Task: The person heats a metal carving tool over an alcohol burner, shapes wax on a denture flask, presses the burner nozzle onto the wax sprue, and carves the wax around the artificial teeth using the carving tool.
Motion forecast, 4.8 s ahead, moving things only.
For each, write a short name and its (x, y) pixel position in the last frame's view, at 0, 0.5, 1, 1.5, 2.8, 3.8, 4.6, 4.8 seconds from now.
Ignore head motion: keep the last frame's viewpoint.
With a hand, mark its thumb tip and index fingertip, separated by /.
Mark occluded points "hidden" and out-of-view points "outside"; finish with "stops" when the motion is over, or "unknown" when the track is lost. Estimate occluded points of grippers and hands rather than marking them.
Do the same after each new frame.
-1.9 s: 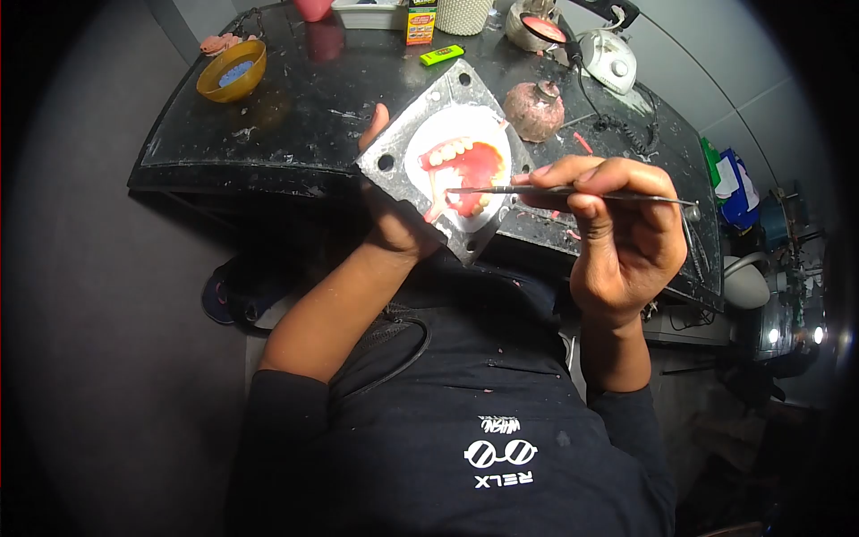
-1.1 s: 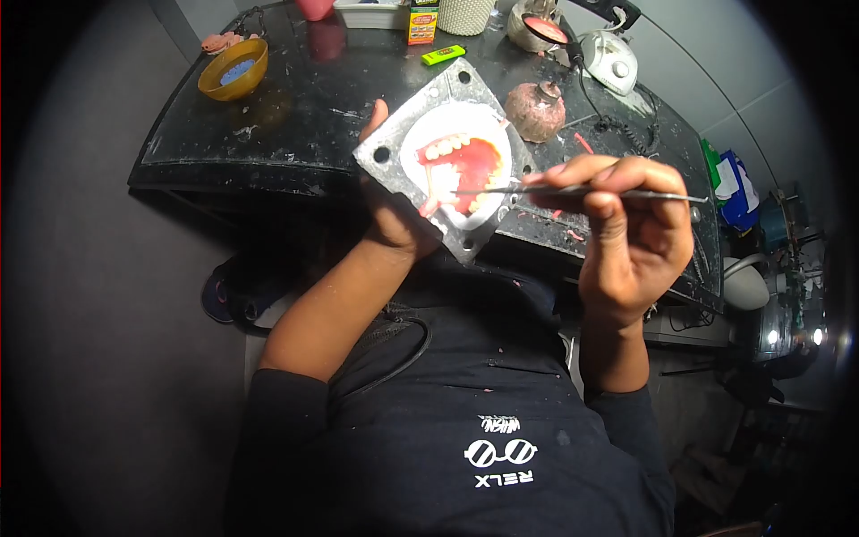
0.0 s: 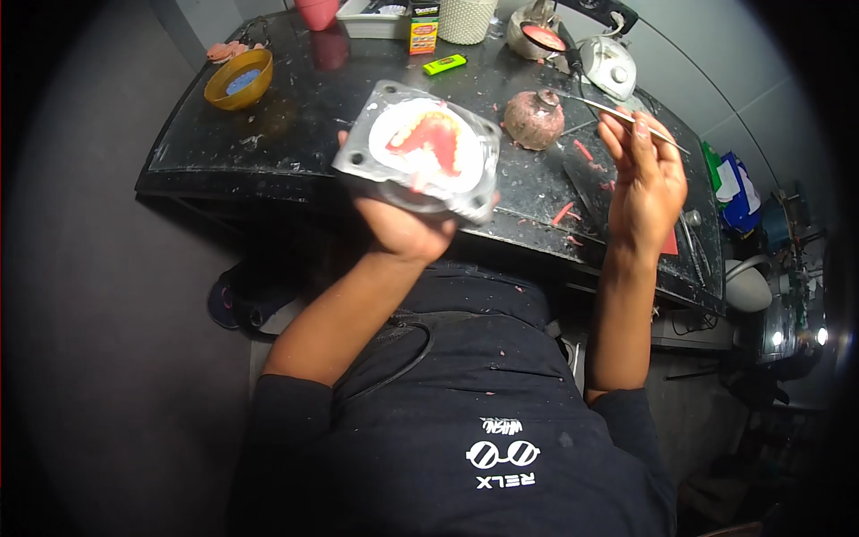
metal denture flask with wax denture: (421, 150) (405, 172) (406, 175) (404, 174) (397, 131) hidden (367, 160) (366, 150)
thin double-ended metal wax carver: (623, 118) (510, 261) (508, 264) (510, 262) hidden (603, 152) stops
wax-covered round alcohol burner: (534, 119) (534, 119) (534, 119) (534, 119) (529, 115) (475, 220) (501, 202) (510, 201)
left hand: (328, 139)/(424, 101) (323, 225)/(388, 99) (318, 231)/(398, 102) (316, 229)/(392, 102) (269, 196)/(331, 62) unknown
right hand: (642, 120)/(633, 109) (504, 284)/(525, 264) (498, 285)/(517, 264) (500, 274)/(519, 251) (528, 141)/(558, 105) (492, 264)/(516, 180) (510, 247)/(531, 172) (517, 242)/(547, 176)

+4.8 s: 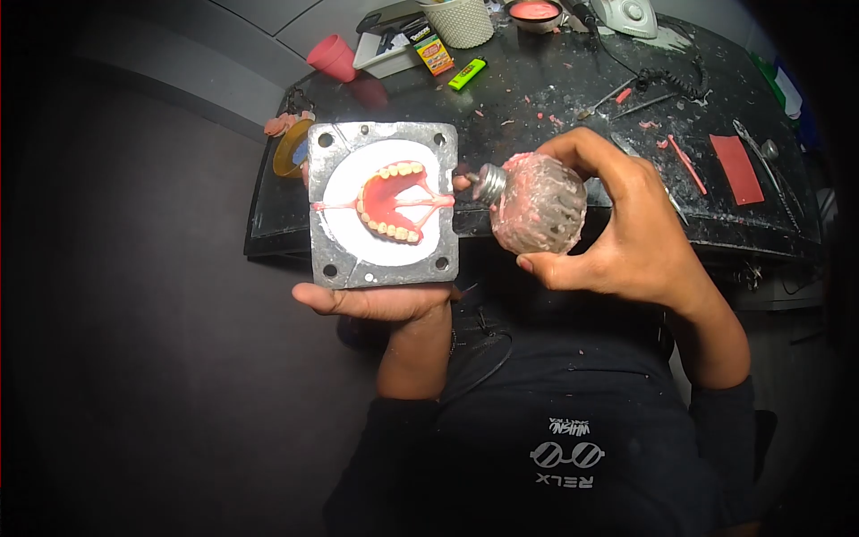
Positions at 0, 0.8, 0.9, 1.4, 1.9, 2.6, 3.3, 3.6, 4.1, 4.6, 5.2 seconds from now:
metal denture flask with wax denture: (384, 204) (380, 213) (380, 214) (394, 205) (427, 213) (447, 248) (518, 251) (532, 260) (520, 271) stops
wax-covered round alcohol burner: (534, 203) (531, 225) (538, 206) (543, 101) (556, 105) stops
flat-handled metal scalpel: (648, 172) (648, 172) (648, 172) (649, 172) (650, 173) (736, 157) (730, 272) (677, 303) (588, 372) (582, 376) (583, 377)
left hand: (280, 292)/(317, 146) (280, 316)/(308, 167) (279, 317)/(301, 166) (285, 280)/(338, 153) (299, 263)/(373, 149) (284, 290)/(399, 161) (429, 182)/(569, 181) (452, 197)/(559, 190) (428, 196)/(557, 183) (429, 197)/(558, 187) (433, 199)/(559, 189)
right hand: (538, 247)/(553, 170) (539, 274)/(540, 191) (544, 256)/(546, 167) (535, 128)/(561, 75) (663, 178)/(666, 167) (713, 162)/(707, 157) (707, 271)/(698, 234) (644, 318)/(644, 281) (530, 348)/(521, 334) stops

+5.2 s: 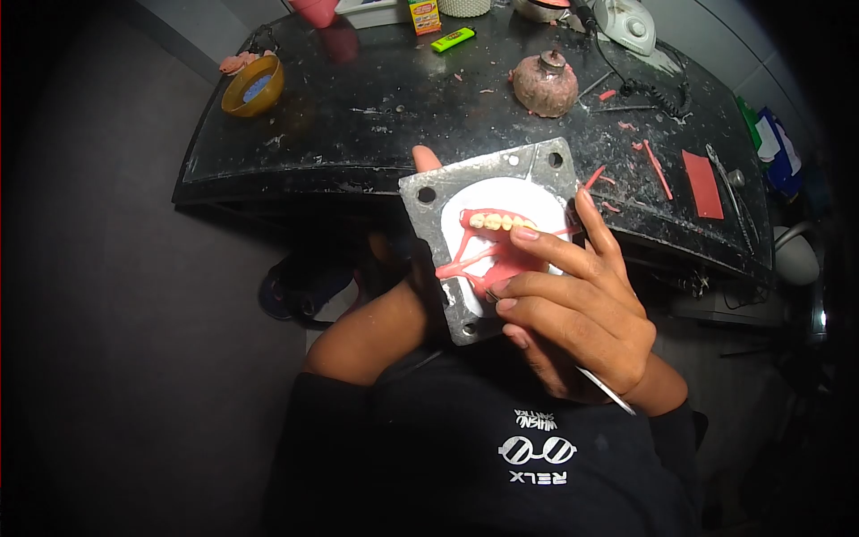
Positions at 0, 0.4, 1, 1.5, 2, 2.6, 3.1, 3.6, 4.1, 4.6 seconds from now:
metal denture flask with wax denture: (494, 239) (494, 240) (494, 239) (497, 240) (500, 240) (507, 245) (491, 218) (488, 213) (491, 235) (515, 274)
flat-handled metal scalpel: (562, 353) (563, 356) (562, 355) (566, 357) (571, 358) (585, 346) (673, 313) (604, 315) (721, 286) (625, 354)
left hand: (404, 146)/(544, 160) (402, 149)/(540, 160) (403, 148)/(540, 161) (402, 147)/(542, 159) (407, 147)/(546, 162) (421, 146)/(554, 171) (370, 153)/(541, 141) (373, 185)/(509, 136) (385, 143)/(550, 153) (440, 170)/(559, 208)
right hand: (506, 317)/(514, 303) (509, 318)/(517, 303) (516, 313)/(514, 302) (523, 312)/(519, 303) (526, 313)/(528, 305) (529, 307)/(540, 295) (659, 346)/(624, 269) (538, 285)/(549, 258) (750, 320)/(707, 249) (590, 391)/(589, 317)

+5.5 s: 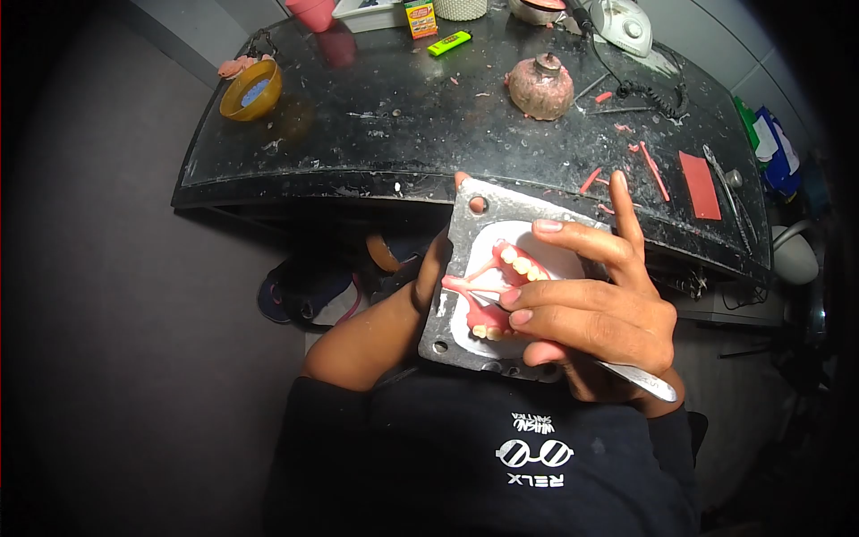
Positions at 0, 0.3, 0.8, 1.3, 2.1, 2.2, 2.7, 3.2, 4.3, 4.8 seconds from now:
metal denture flask with wax denture: (505, 279) (505, 279) (505, 278) (507, 276) (509, 275) (509, 275) (509, 272) (509, 269) (511, 259) (509, 256)
flat-handled metal scalpel: (577, 349) (577, 350) (575, 347) (578, 345) (585, 344) (585, 343) (589, 342) (591, 342) (605, 326) (606, 316)
left hand: (455, 184)/(546, 226) (457, 183)/(542, 224) (462, 180)/(546, 220) (460, 180)/(546, 207) unknown
right hand: (519, 369)/(522, 316) (514, 365)/(522, 317) (512, 360)/(520, 314) (514, 351)/(524, 312) (517, 351)/(533, 308) (519, 352)/(534, 310) (523, 343)/(538, 305) (527, 340)/(543, 303) (539, 309)/(543, 293) (541, 303)/(544, 283)

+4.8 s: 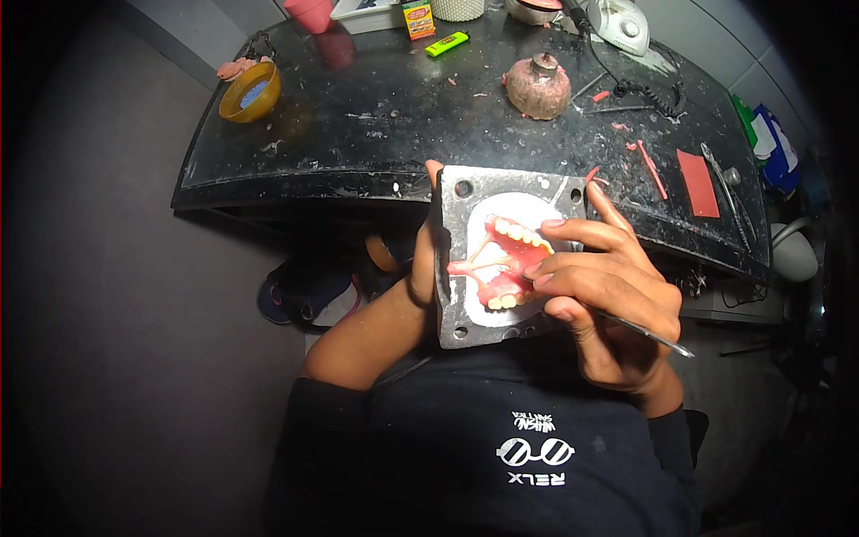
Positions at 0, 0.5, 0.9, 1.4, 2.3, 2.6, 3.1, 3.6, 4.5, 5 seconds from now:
flat-handled metal scalpel: (604, 313) (604, 307) (600, 306) (601, 300) (603, 313) (577, 326) (576, 324) (578, 327) (585, 327) (589, 326)
left hand: (413, 160)/(535, 177) (421, 157)/(537, 174) (402, 164)/(527, 175) (400, 167)/(528, 174) (414, 166)/(534, 182) (436, 173)/(541, 202) (433, 168)/(539, 194) (437, 169)/(543, 202) stops
right hand: (539, 301)/(541, 281) (542, 296)/(541, 276) (539, 294)/(537, 278) (539, 286)/(537, 273) (537, 318)/(538, 282) (517, 334)/(522, 292) (514, 333)/(522, 292) (518, 332)/(525, 297) (525, 331)/(536, 294) (531, 324)/(542, 294)

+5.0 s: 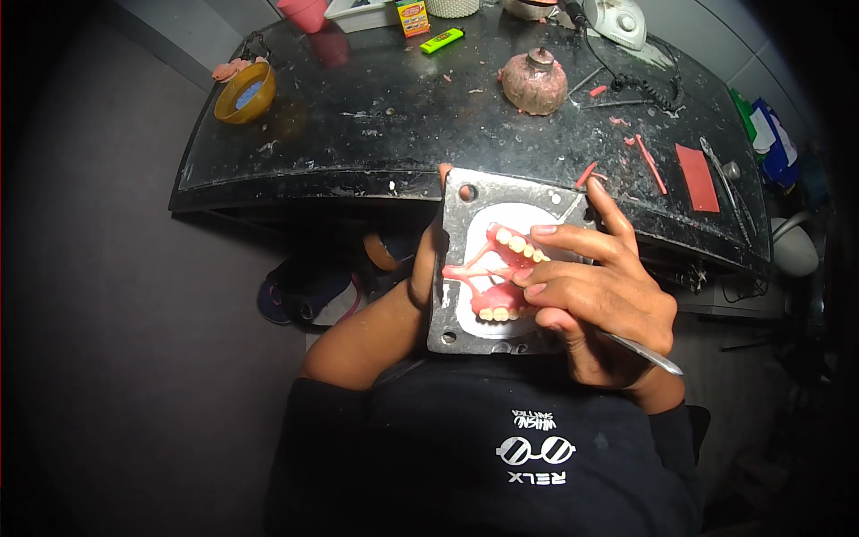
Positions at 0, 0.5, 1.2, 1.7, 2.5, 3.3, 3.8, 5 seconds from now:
metal denture flask with wax denture: (507, 263) (509, 261) (513, 261) (517, 260) (512, 259) (510, 259) (513, 258) (500, 243)
flat-handled metal scalpel: (588, 324) (592, 325) (600, 325) (608, 320) (629, 317) (604, 319) (675, 301) hidden
left hand: (437, 170)/(540, 201) (437, 168)/(541, 201) (424, 164)/(548, 194) (457, 170)/(551, 196) (444, 164)/(557, 196) (444, 165)/(554, 197) (445, 162)/(556, 201) (431, 167)/(568, 188)
right hand: (528, 323)/(540, 292) (527, 309)/(540, 292) (534, 310)/(553, 288) (538, 309)/(558, 283) (554, 299)/(564, 281) (532, 306)/(542, 288) (637, 319)/(620, 280) unknown

